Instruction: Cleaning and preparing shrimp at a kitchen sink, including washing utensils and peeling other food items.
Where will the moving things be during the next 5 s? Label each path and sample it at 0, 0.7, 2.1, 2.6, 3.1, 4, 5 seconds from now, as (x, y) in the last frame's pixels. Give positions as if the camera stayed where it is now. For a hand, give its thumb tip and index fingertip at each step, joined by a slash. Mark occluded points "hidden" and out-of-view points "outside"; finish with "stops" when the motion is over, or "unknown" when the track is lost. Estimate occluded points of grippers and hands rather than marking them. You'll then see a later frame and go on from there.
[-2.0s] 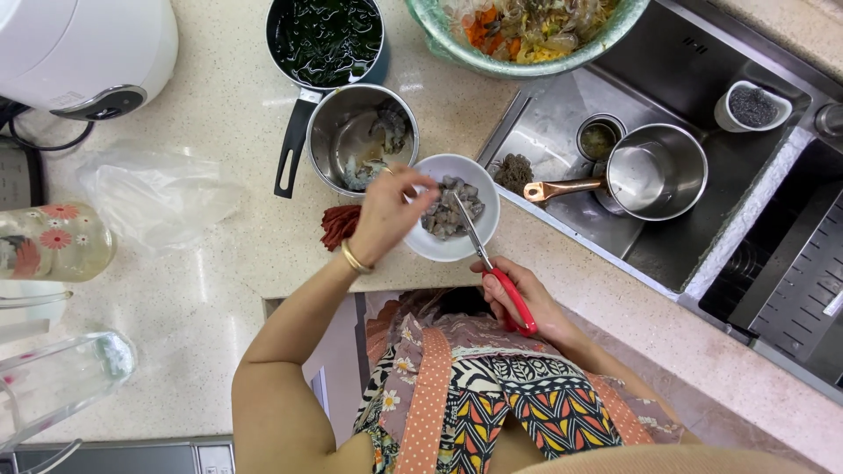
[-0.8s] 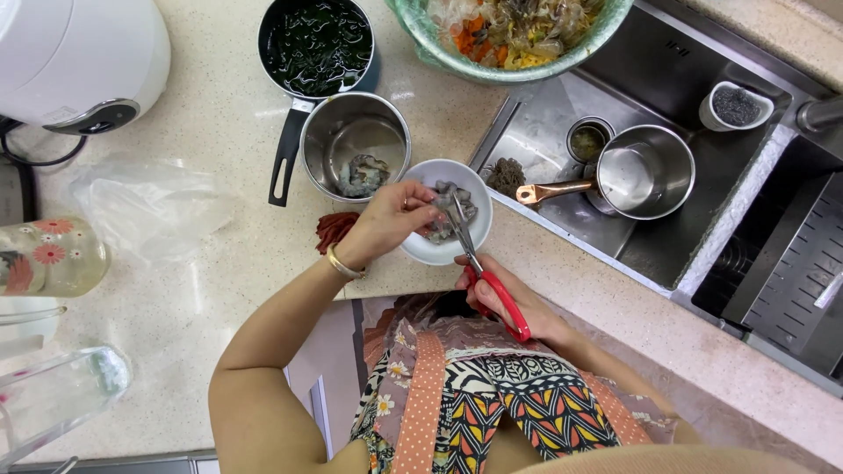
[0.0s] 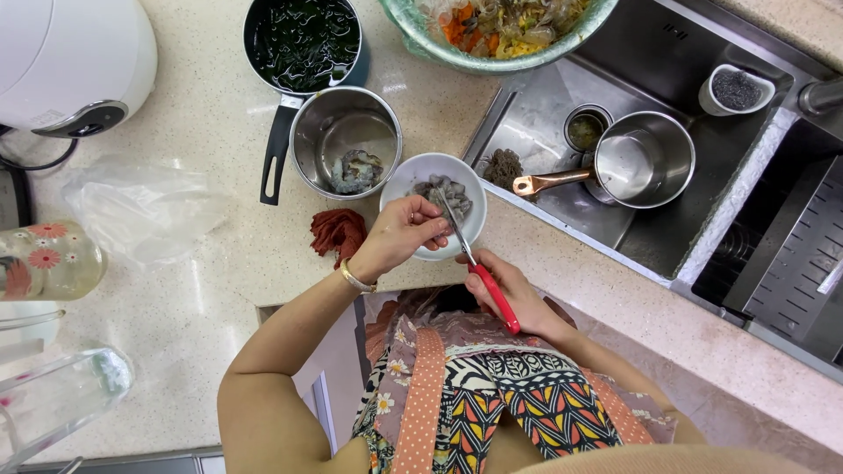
raw peeled shrimp: (441, 216) (424, 200) hidden hidden hidden hidden hidden
raw peeled shrimp: hidden hidden hidden hidden hidden (359, 153) (443, 199)
left hand: (441, 222)/(441, 218) (424, 205)/(423, 201) (437, 222)/(436, 207) (436, 216)/(437, 201) (415, 187)/(412, 179) (348, 145)/(353, 140) (429, 213)/(439, 195)
right hand: (468, 278)/(457, 262) (473, 275)/(464, 270) (470, 275)/(453, 261) (475, 277)/(456, 263) (478, 269)/(464, 261) stops

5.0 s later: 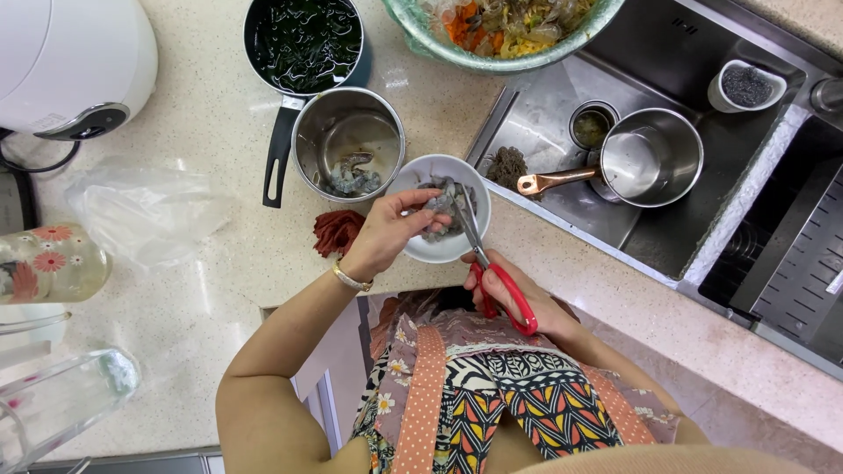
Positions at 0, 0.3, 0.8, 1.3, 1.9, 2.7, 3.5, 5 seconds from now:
raw peeled shrimp: (444, 199) (447, 215) (439, 218) hidden hidden hidden hidden hidden
left hand: (430, 213)/(440, 195) (442, 222)/(442, 216) (438, 221)/(436, 217) (354, 157)/(342, 138) (368, 166)/(363, 157) (442, 216)/(437, 211) (440, 221)/(440, 211) (370, 153)/(365, 145)
right hand: (485, 270)/(465, 262) (470, 277)/(460, 262) (466, 280)/(458, 266) (479, 273)/(461, 267) (480, 272)/(462, 266) (471, 277)/(458, 263) (470, 277)/(461, 267) (480, 274)/(466, 268)

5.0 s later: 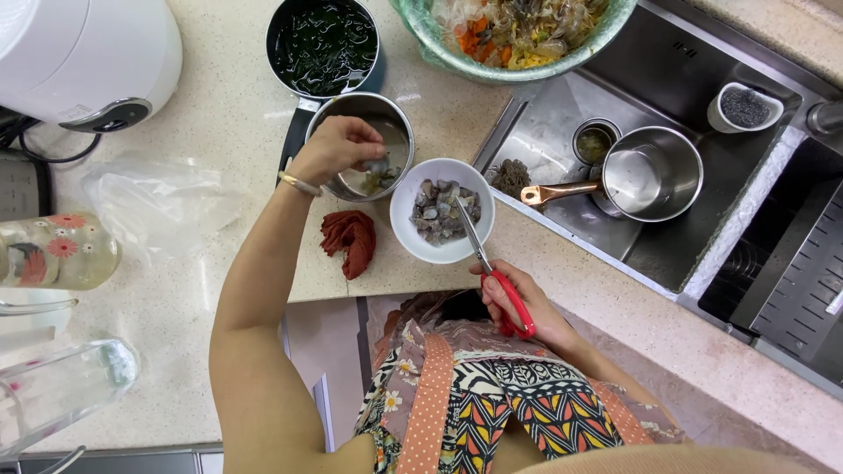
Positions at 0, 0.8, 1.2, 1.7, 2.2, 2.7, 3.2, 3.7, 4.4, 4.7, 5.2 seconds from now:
red-handled kitchen scissors: (493, 273) (486, 277) (490, 275) (488, 277) (485, 277) (494, 273) (494, 277) (508, 285) (507, 289) (517, 293) (518, 290)
raw peeled shrimp: (377, 163) (440, 204) (432, 208) (439, 207) (440, 213) (447, 209) (459, 217) (474, 223) (476, 231) hidden hidden
raw peeled shrimp: hidden (394, 180) (394, 180) (394, 180) (394, 180) (394, 180) (394, 180) (394, 180) (394, 180) (394, 180) (420, 183)
left hand: (379, 158)/(375, 150) (437, 222)/(442, 197) (428, 225)/(435, 188) (443, 225)/(438, 183) (446, 224)/(440, 196) (454, 225)/(448, 197) (462, 222)/(463, 213) (464, 227)/(474, 211) (480, 237)/(476, 230) (480, 256)/(478, 249) (424, 190)/(432, 177)
right hand: (485, 280)/(471, 274) (487, 286)/(462, 273) (482, 285)/(468, 277) (480, 285)/(466, 278) (479, 287)/(464, 270) (485, 282)/(473, 277) (486, 287)/(476, 276) (509, 291)/(484, 278) (493, 301)/(493, 281) (508, 300)/(497, 292) (513, 298)/(494, 288)

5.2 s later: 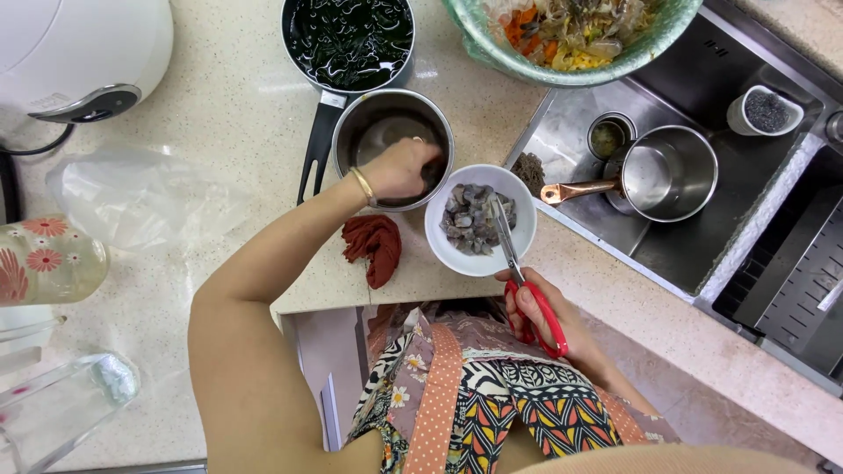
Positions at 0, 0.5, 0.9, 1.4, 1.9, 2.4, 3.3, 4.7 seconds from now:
red-handled kitchen scissors: (522, 283) (529, 281) (512, 272) (516, 277) (512, 276) (504, 273) (574, 182) (568, 149)
small steel pot without handle: (391, 149) (391, 149) (391, 149) (391, 149) (391, 149) (391, 149) (354, 135) (600, 91)
raw peeled shrimp: (429, 171) (411, 126) (494, 204) (502, 207) (491, 211) (491, 219) hidden hidden
left hand: (424, 176)/(433, 163) (411, 134)/(411, 124) (459, 209)/(459, 193) (459, 210)/(463, 192) (453, 211)/(456, 195) (465, 217)/(459, 204) (339, 187)/(343, 201) (588, 175)/(555, 166)
right hand: (517, 291)/(496, 280) (520, 288)/(497, 276) (499, 282)/(475, 260) (503, 283)/(483, 264) (496, 281)/(483, 263) (485, 283)/(483, 267) (555, 170)/(561, 187) (669, 145)/(656, 138)

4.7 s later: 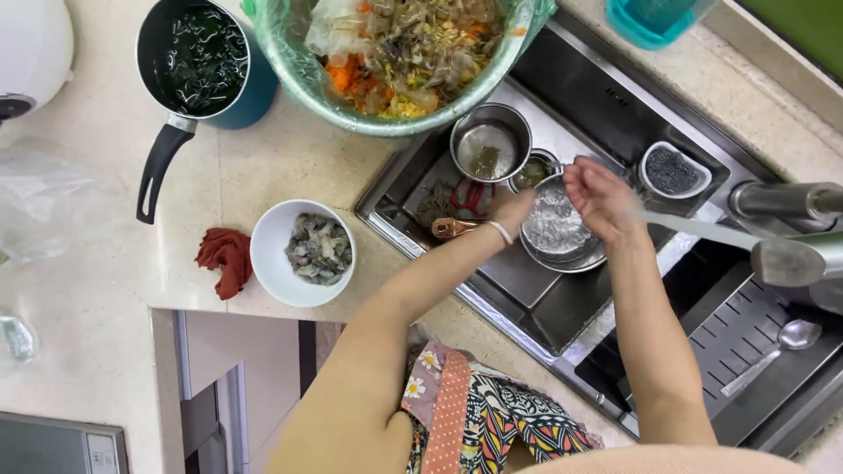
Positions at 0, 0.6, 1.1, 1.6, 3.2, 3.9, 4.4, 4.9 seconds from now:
steel saucepan with copper handle: (564, 226) (564, 226) (564, 226) (542, 202) (570, 159) (623, 202) (608, 175) (590, 183)
left hand: (533, 193)/(503, 183) (598, 150)/(579, 166) (613, 143)/(606, 135) (479, 223)/(477, 203) (507, 232)/(511, 215) (661, 173)/(655, 155) (551, 230)/(528, 182) (540, 244)/(518, 246)
right hand: (592, 168)/(582, 160) (611, 145)/(587, 151) (621, 144)/(608, 132) (559, 144)/(544, 138) (605, 158)/(582, 164) (655, 210)/(623, 184) (671, 199)/(643, 176) (563, 181)/(570, 162)

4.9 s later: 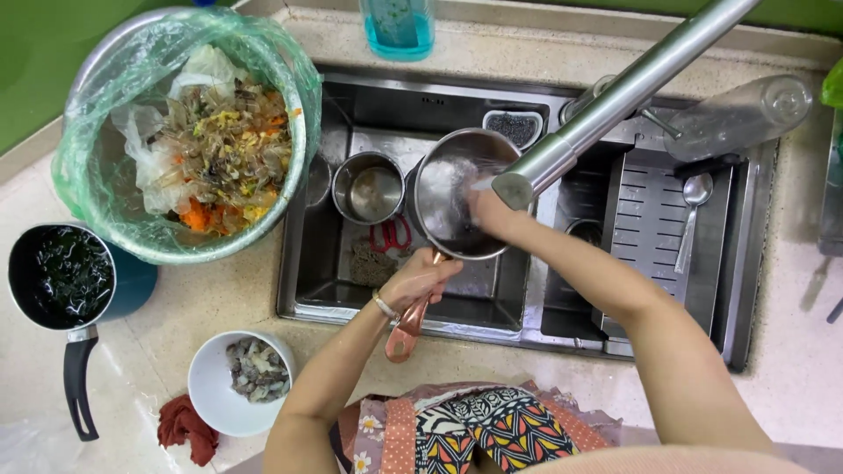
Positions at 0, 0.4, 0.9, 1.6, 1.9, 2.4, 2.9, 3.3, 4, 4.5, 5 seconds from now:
steel saucepan with copper handle: (468, 194) (461, 169) (449, 160) (437, 186) (463, 202) (499, 204) (574, 209) (583, 203) (541, 207) (260, 243) outside
metal faucet lever: (661, 124) (661, 124) (661, 124) (634, 124) (641, 126) (641, 126) (641, 126) (641, 126) (641, 126) hidden hidden
left hand: (466, 260)/(450, 271) (465, 242)/(455, 250) (480, 163)/(511, 164) (435, 253)/(428, 250) (399, 251)/(396, 243) (408, 243)/(411, 229) (361, 207)/(348, 182) (456, 223)/(464, 192) (439, 235)/(439, 227) (284, 375)/(268, 382) outside
right hand: (467, 192)/(463, 174) (445, 199)/(446, 201) (499, 191)/(475, 188) (604, 134)/(632, 130) (541, 159)/(516, 164) (549, 185)/(525, 178) (631, 203)/(591, 183) (641, 194)/(609, 176) (602, 177)/(570, 166) (434, 236)/(414, 243) (229, 406)/(212, 388)

